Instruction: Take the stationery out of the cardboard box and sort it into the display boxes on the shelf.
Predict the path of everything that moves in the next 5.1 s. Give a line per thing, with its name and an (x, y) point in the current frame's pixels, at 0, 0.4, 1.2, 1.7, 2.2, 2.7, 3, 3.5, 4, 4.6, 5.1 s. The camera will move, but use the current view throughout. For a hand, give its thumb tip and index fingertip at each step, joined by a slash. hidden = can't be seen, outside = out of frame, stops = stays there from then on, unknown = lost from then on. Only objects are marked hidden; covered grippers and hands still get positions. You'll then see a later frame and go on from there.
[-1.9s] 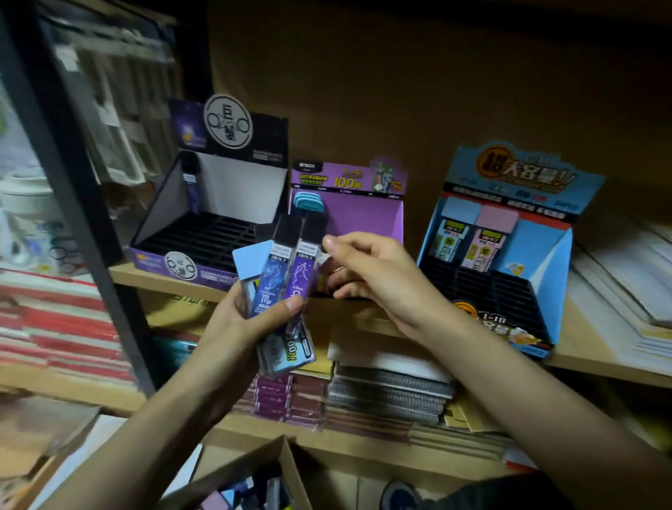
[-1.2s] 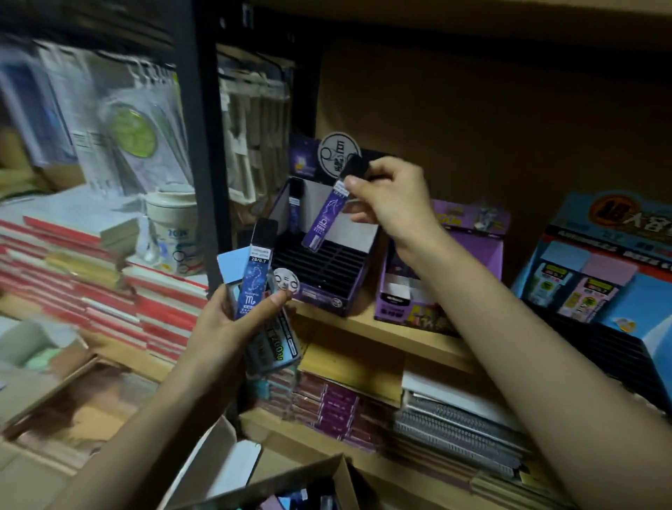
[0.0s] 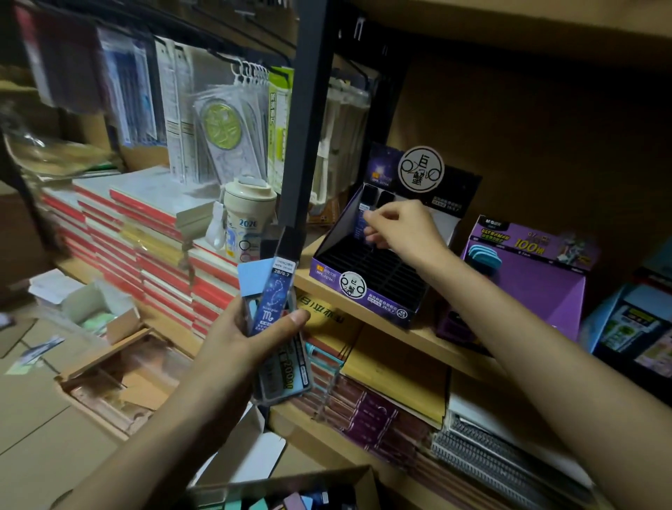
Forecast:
blue Scorpio pencil lead case: (277, 286) (308, 291) (396, 220) (393, 225) (400, 232) stops
wide lead case with light blue cap: (275, 339) (311, 349) (300, 321) (288, 326) (296, 336) (332, 338) (371, 337) (404, 328) outside outside (667, 332)
wide lead case with light blue cap: hidden hidden hidden hidden hidden hidden hidden (346, 328) (454, 353) (478, 358) (480, 356)
dark teal zodiac pencil lead case: hidden hidden hidden hidden hidden hidden hidden hidden (478, 284) (504, 292) (506, 288)
left hand: (298, 321)/(286, 296) (332, 335)/(321, 307) (319, 315)/(312, 292) (309, 323)/(303, 299) (313, 326)/(305, 298) (334, 326)/(328, 303) (373, 327)/(360, 301) (371, 303)/(380, 307) (475, 326)/(481, 321) (497, 332)/(505, 329) (502, 328)/(508, 327)
right hand: (366, 212)/(363, 228) (329, 242)/(323, 243) (404, 182)/(404, 182) (404, 196)/(402, 196) (350, 288)/(356, 263) (385, 298)/(370, 273) (375, 283)/(359, 291) (393, 289)/(385, 300) (664, 301)/(670, 296) (670, 314)/(671, 308) (665, 312)/(663, 343)

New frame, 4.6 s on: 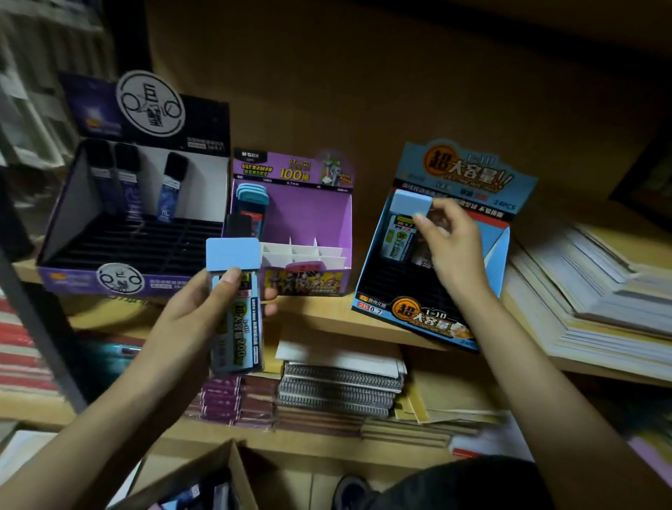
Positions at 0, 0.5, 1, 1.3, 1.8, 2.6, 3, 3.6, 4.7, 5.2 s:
blue Scorpio pencil lead case: (171, 187) (171, 187) (171, 187) (171, 187) (171, 187) (171, 187) (171, 187) (170, 187) (147, 183) (131, 176)
wide lead case with light blue cap: (402, 227) (399, 230) (391, 239) (391, 239) hidden hidden hidden hidden hidden hidden
wide lead case with light blue cap: (235, 305) (236, 302) (251, 316) (366, 217) (410, 224) (400, 234) stops
dark teal zodiac pencil lead case: (238, 227) (237, 222) (265, 241) (244, 285) (245, 289) (244, 287) (223, 269) (193, 212) (167, 180) (172, 187)
left hand: (234, 272)/(256, 266) (235, 267)/(257, 263) (261, 286)/(279, 283) (245, 271)/(264, 282) (244, 276)/(264, 285) (244, 273)/(262, 285) (222, 259)/(248, 267) (144, 161)/(162, 130) (125, 181)/(140, 139) (92, 181)/(109, 146)
right hand: (415, 215)/(414, 209) (412, 215)/(420, 242) (275, 278)/(270, 278) (397, 195)/(395, 196) (432, 205)/(430, 199) (418, 211)/(430, 217) (226, 243)/(224, 246) (201, 195)/(207, 174) (168, 164)/(170, 153) (167, 169)/(184, 169)

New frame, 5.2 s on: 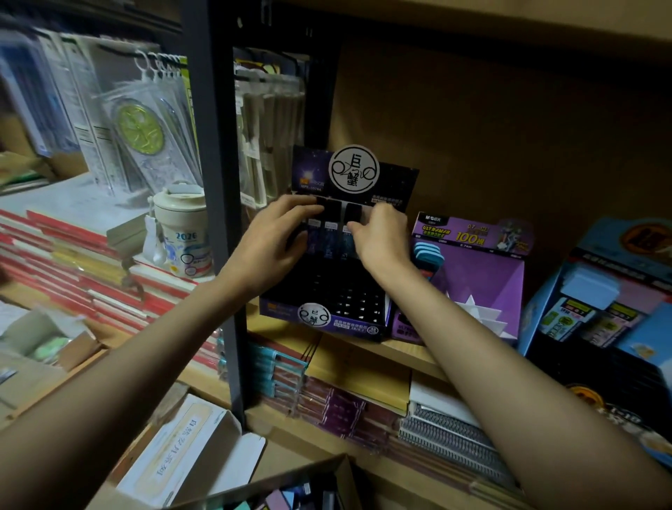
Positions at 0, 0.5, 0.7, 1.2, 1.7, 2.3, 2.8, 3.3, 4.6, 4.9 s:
maroon zodiac pencil lead case: hidden hidden hidden hidden hidden hidden outside hidden (368, 341) (374, 223)
green zodiac pencil lead case: hidden hidden hidden hidden hidden outside outside outside (313, 307) (283, 274)
dark purple zodiac pencil lead case: hidden hidden hidden hidden hidden hidden hidden hidden (289, 319) (260, 287)
left hand: (305, 233)/(320, 204) (247, 499)/(258, 486) outside outside outside outside outside outside (313, 338)/(319, 325) (286, 307)/(292, 300)
right hand: (350, 219)/(360, 218) (301, 465)/(296, 445) outside outside outside outside outside outside (375, 315)/(375, 304) (379, 203)/(384, 187)

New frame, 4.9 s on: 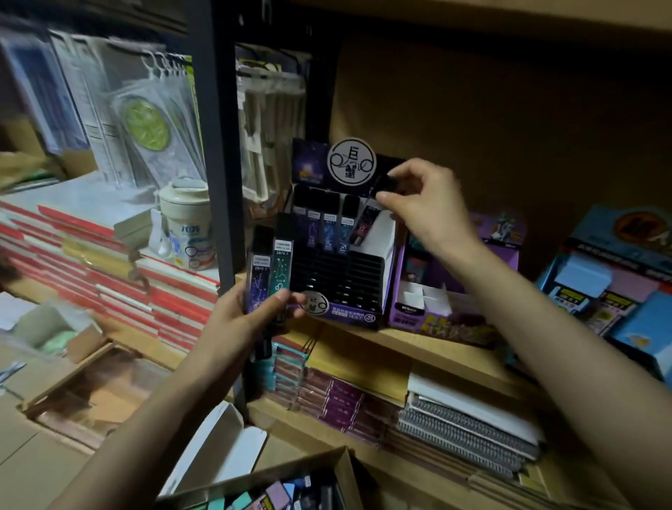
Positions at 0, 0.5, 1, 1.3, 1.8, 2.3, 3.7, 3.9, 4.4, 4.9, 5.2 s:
maroon zodiac pencil lead case: (371, 213) (364, 228) stops
green zodiac pencil lead case: (281, 261) (273, 259) (283, 265) (290, 269) (323, 267) (379, 223) (375, 237) stops
dark purple zodiac pencil lead case: (259, 273) (248, 272) (257, 276) (263, 281) (280, 291) (264, 282) (268, 292) (260, 279) (296, 213) (299, 222) (299, 222)
blue zodiac pencil lead case: hidden hidden hidden hidden hidden hidden (248, 312) (232, 306) (212, 313) (229, 312) (250, 300)
left hand: (285, 293)/(290, 287) (276, 294)/(282, 287) (285, 298)/(291, 289) (289, 305)/(294, 291) (303, 311)/(308, 299) (287, 298)/(293, 296) (264, 284)/(281, 282) (248, 281)/(262, 289) (218, 279)/(233, 295) (235, 283)/(252, 294) (263, 285)/(265, 290)
right hand: (375, 194)/(380, 178) (364, 212)/(366, 199) (374, 207)/(374, 207) (328, 226)/(326, 213) (334, 238)/(334, 222) (378, 203)/(377, 182) (270, 265)/(266, 246) (268, 261)/(268, 248) (293, 204)/(293, 191) (300, 214)/(314, 234) (278, 253)/(269, 264)

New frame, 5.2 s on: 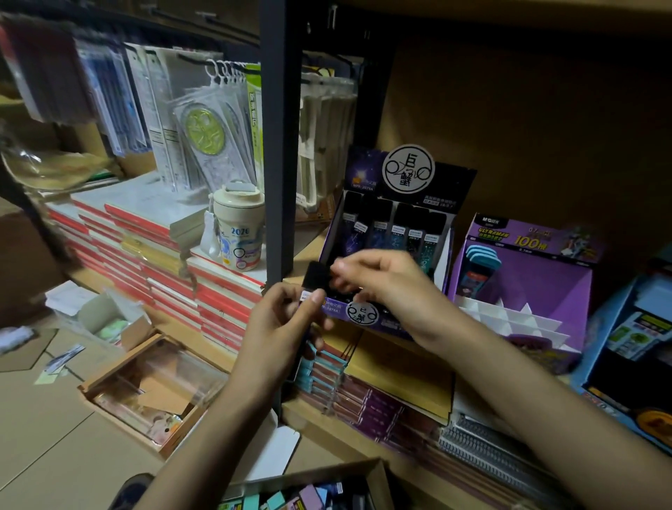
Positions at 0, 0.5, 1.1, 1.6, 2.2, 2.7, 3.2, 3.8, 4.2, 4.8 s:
dark purple zodiac pencil lead case: (358, 231) (360, 228) (346, 225) stops
blue zodiac pencil lead case: (307, 308) (397, 234) (369, 230) (362, 234) stops
left hand: (321, 295)/(320, 299) (346, 244)/(349, 215) (342, 237)/(347, 185) (331, 252)/(335, 212) (256, 489)/(265, 480) outside outside outside outside outside
right hand: (335, 263)/(326, 273) (412, 210)/(413, 211) (379, 204)/(380, 196) (367, 215)/(372, 230) (360, 485)/(362, 488) outside outside outside outside outside

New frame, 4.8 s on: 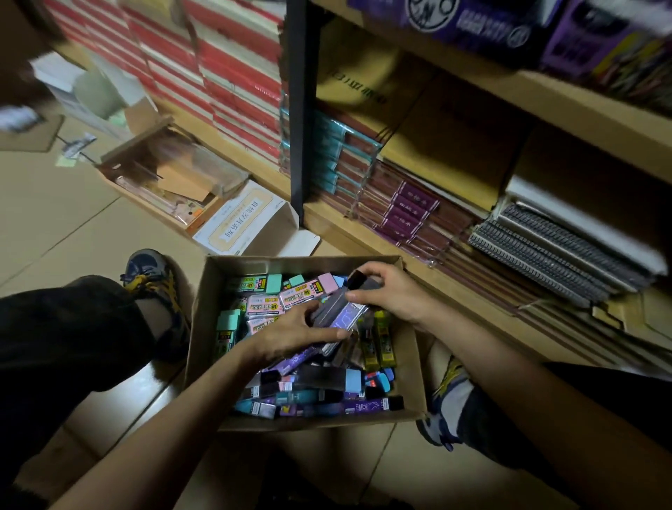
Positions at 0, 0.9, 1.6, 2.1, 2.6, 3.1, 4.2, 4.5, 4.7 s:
teal-blue zodiac pencil lead case: (362, 309) (441, 124) outside outside outside stops
indigo zodiac pencil lead case: (344, 321) (402, 93) outside outside outside outside outside outside outside
bunch of grey black-capped lead cases: (330, 309) (343, 106) outside outside outside outside outside outside outside
left hand: (348, 334)/(342, 318) (405, 127)/(378, 127) outside outside outside outside outside/(319, 11) outside/(334, 23) (385, 23)/(358, 32)
right hand: (344, 295)/(345, 281) (453, 119)/(448, 94) outside outside outside outside outside outside outside

